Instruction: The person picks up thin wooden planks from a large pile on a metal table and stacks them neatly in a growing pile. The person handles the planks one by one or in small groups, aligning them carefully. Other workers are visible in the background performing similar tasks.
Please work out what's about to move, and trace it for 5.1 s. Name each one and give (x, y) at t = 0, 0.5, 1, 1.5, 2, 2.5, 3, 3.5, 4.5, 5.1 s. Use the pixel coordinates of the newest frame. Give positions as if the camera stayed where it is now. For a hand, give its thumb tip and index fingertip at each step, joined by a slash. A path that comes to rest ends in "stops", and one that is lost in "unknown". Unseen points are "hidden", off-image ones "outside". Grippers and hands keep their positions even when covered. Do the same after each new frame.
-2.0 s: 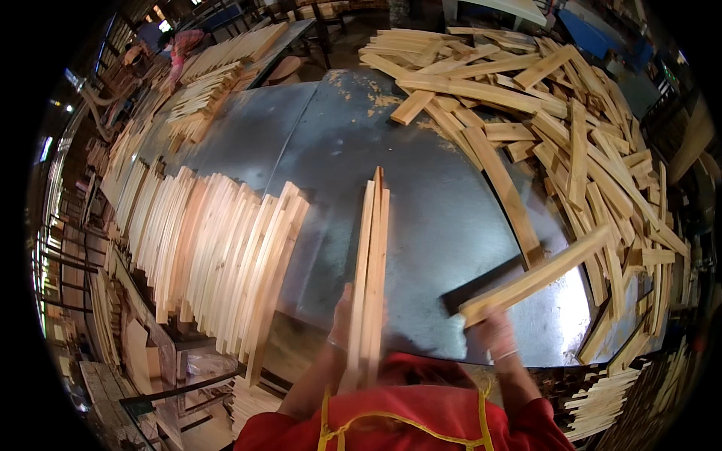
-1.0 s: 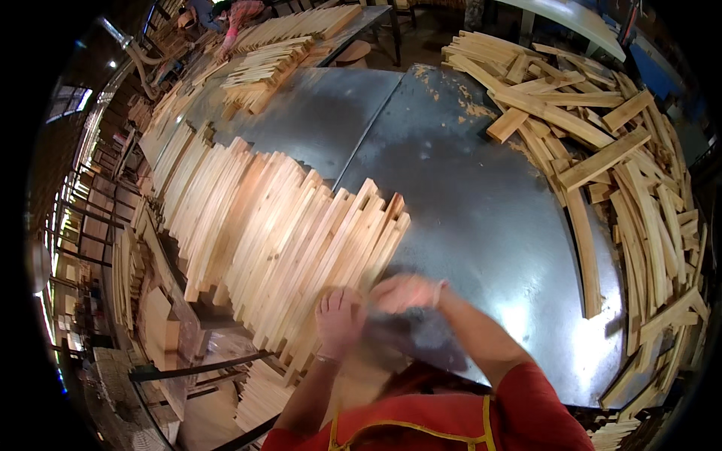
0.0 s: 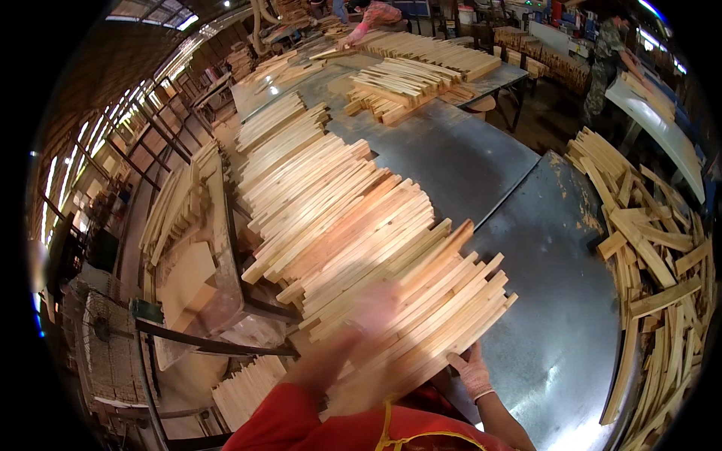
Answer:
bundle of pale planks: (434, 347) (442, 338) (434, 329) (434, 329) (434, 329) (434, 329) hidden hidden hidden hidden
reddish wooden plank: (412, 280) (354, 223) (348, 237) stops
light wooden plank: hidden hidden (623, 412) (586, 386) (547, 370) (459, 365) (477, 372) (477, 372) hidden hidden
light wooden plank: hidden hidden (653, 394) (639, 385) (569, 395) (473, 366) (472, 375) (472, 375) hidden hidden
long tan plank: (620, 366) (620, 366) (620, 366) (620, 366) (620, 366) (620, 366) (598, 368) (570, 369) (459, 355) (459, 355)
long pale plank: hidden hidden hidden (633, 399) (633, 399) (633, 399) (633, 399) (618, 377) (460, 361) (460, 361)
left hand: (396, 294)/(390, 285) (314, 246)/(308, 224) (435, 365)/(444, 334) (531, 422)/(549, 394) (486, 406)/(491, 378) (414, 388)/(417, 359) (499, 418)/(515, 387) (532, 404)/(532, 391) (451, 419)/(458, 397) (477, 436)/(496, 414)
right hand: (450, 355)/(472, 334) (446, 350)/(465, 333) (604, 408)/(628, 401) (614, 384)/(627, 368) (570, 383)/(570, 385) (464, 363)/(471, 348) (544, 410)/(557, 396) (605, 399)/(614, 384) (615, 374)/(624, 365) (644, 372)/(662, 359)

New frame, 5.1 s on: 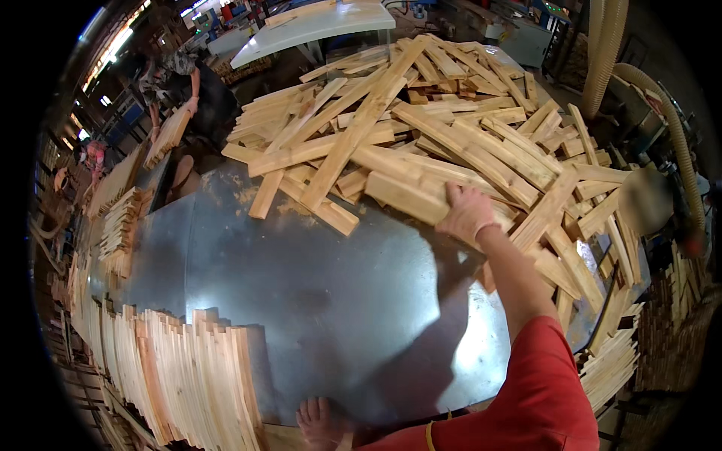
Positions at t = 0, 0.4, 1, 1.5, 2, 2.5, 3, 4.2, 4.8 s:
pair of wooden planks: (434, 209) (374, 284) (301, 388) (319, 374) (247, 411) (245, 403) (245, 403) (245, 403) hidden
knotty wooden plank: (539, 220) (539, 220) (539, 220) (383, 359) (257, 403) (261, 401) (261, 401) (261, 401) hidden
light wooden plank: hidden hidden hidden hidden (555, 313) (555, 284) (477, 320) (312, 381) (275, 395)
light wooden plank: hidden hidden hidden hidden hidden hidden hidden (530, 252) (548, 242)
left hand: (342, 422)/(323, 401) (341, 418)/(322, 397) (304, 416)/(308, 398) (346, 409)/(307, 388) (308, 440)/(279, 425) (301, 430)/(274, 410) (424, 400)/(405, 366) (322, 431)/(294, 413) (334, 412)/(307, 389)
right hand: (440, 224)/(454, 187) (407, 315)/(405, 276) (399, 335)/(420, 311) (385, 361)/(386, 348) (265, 414)/(275, 391) (514, 284)/(538, 266) (502, 312)/(517, 279) (318, 413)/(315, 398) (508, 262)/(504, 238)

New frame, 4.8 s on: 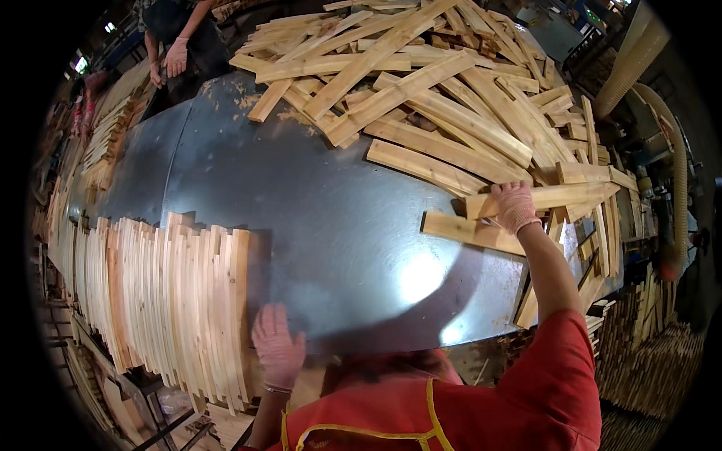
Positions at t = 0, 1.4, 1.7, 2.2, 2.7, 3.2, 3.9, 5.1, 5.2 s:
light wooden plank: (541, 198) (275, 316) (275, 316) hidden hidden hidden hidden hidden hidden
greenish wooden plank: hidden (234, 296) (219, 314) (216, 309) (216, 309) (216, 309) (167, 292) stops
yellowish wooden plank: hidden hidden hidden (264, 255) (289, 281) (294, 255) hidden hidden hidden
left hand: (299, 336)/(275, 306) (213, 387)/(224, 388) (191, 391)/(201, 386) (242, 377)/(223, 367) (240, 391)/(242, 385) (208, 342)/(208, 325) (168, 349)/(157, 340) (177, 366)/(161, 353) (175, 368)/(159, 356)
right hand: (498, 212)/(497, 188) (280, 298)/(289, 293) (290, 290)/(295, 274) (257, 262)/(262, 240) (280, 299)/(287, 270) (296, 279)/(298, 248) (244, 197)/(255, 183) (292, 276)/(315, 244) (294, 289)/(315, 261)

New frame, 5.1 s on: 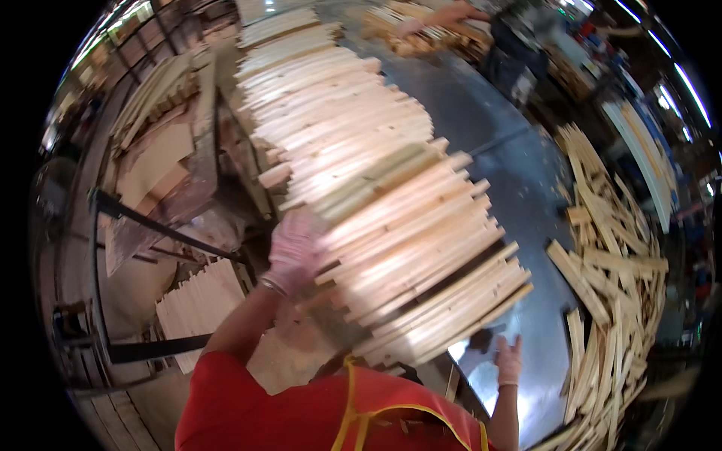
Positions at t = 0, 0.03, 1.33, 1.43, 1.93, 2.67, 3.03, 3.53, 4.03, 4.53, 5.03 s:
large bundle of planks: (446, 310) (446, 310) (460, 292) (475, 290) (569, 252) (453, 281) (450, 268) (442, 273) (429, 273) stops
tan wooden plank: hidden hidden hidden hidden hidden (598, 298) (580, 286) (548, 268) (464, 321) (457, 317) (455, 311)
orange-toned planks: hidden hidden hidden hidden hidden hidden hidden hidden (444, 307) (453, 308) (411, 210)
left hand: (336, 257)/(334, 227) (325, 252)/(324, 222) (454, 284)/(431, 257) (467, 285)/(444, 254) (525, 259)/(533, 214) (430, 288)/(439, 265) (451, 320)/(466, 293) (448, 324)/(458, 298) (370, 344)/(369, 341) (406, 340)/(414, 334) (362, 267)/(367, 238)
right hand: (511, 325)/(527, 321) (495, 330)/(510, 325) (485, 305)/(486, 297) (498, 306)/(501, 295) (559, 312)/(584, 298) (449, 328)/(459, 316) (550, 294)/(570, 268) (560, 310)/(566, 300) (439, 349)/(446, 331) (449, 326)/(459, 309) (452, 317)/(472, 303)

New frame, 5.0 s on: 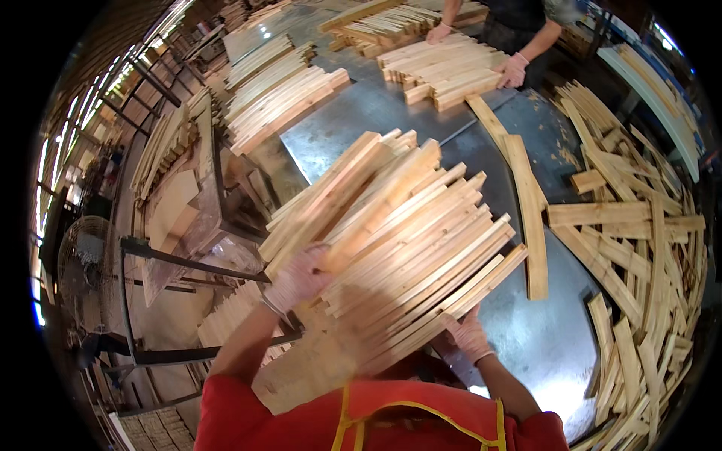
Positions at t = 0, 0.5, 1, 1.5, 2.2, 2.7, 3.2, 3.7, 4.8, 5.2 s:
large bundle of planks: (412, 265) (402, 256) (363, 188) (358, 195) (360, 190) (360, 190) (360, 190) hidden hidden hidden
tan wooden plank: (446, 310) (453, 297) (400, 222) (395, 216) (378, 212) hidden hidden hidden hidden hidden
orange-toned planks: (372, 212) (332, 185) (307, 139) (292, 130) (294, 132) (285, 142) (292, 140) (291, 143) stops
slim yellowish plank: (528, 214) (528, 214) (528, 214) (528, 214) (529, 220) (395, 207) stops
stained yellow plank: hidden hidden hidden hidden hidden hidden hidden (578, 275) (326, 146) (321, 158)
left hand: (330, 275)/(332, 247) (309, 247)/(291, 208) (284, 192)/(276, 162) (265, 160)/(261, 145) (284, 182)/(269, 163) (264, 165)/(270, 159) (268, 176)/(260, 156) (276, 176)/(264, 163) (305, 196)/(295, 173) (380, 255)/(387, 225)
right hand: (445, 317)/(475, 299) (440, 312)/(441, 316) (386, 234)/(396, 240) (371, 236)/(389, 223) (518, 246)/(539, 241) (370, 229)/(392, 227) (439, 247)/(458, 243) (562, 284)/(581, 258) (462, 247)/(483, 242) (519, 211)/(538, 194)

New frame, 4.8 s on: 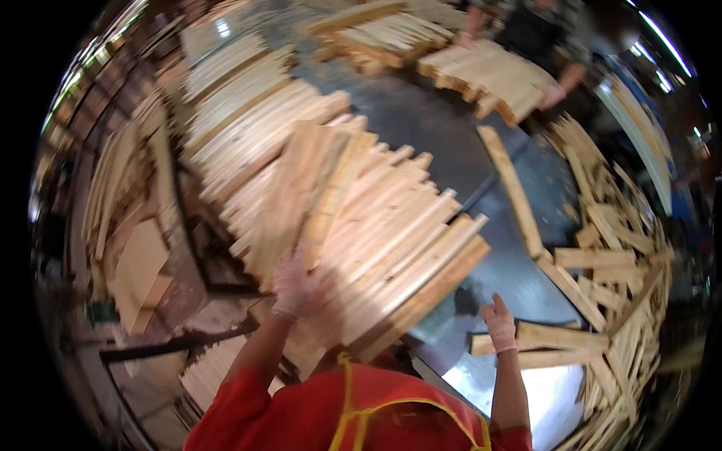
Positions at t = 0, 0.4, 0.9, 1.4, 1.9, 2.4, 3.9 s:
orange-toned planks: (288, 203) (288, 203) (288, 203) (294, 199) (300, 196) (297, 213) (385, 256)
long yellowish plank: (511, 189) (510, 192) (509, 224) (439, 281) (439, 281) (439, 281) hidden
stained yellow plank: (335, 203) (335, 223) (335, 223) (335, 223) (338, 227) (328, 221) (419, 267)
left hand: (317, 268)/(300, 239) (417, 334)/(421, 303) (394, 320)/(397, 291) (280, 255)/(260, 243) (296, 271)/(281, 246) (301, 268)/(303, 253) (382, 324)/(393, 302)
right hand: (482, 307)/(496, 297) (526, 265)/(543, 247) (499, 293)/(507, 267) (378, 292)/(387, 264) (333, 255)/(351, 221) (335, 233)/(337, 224) (551, 329)/(555, 322)

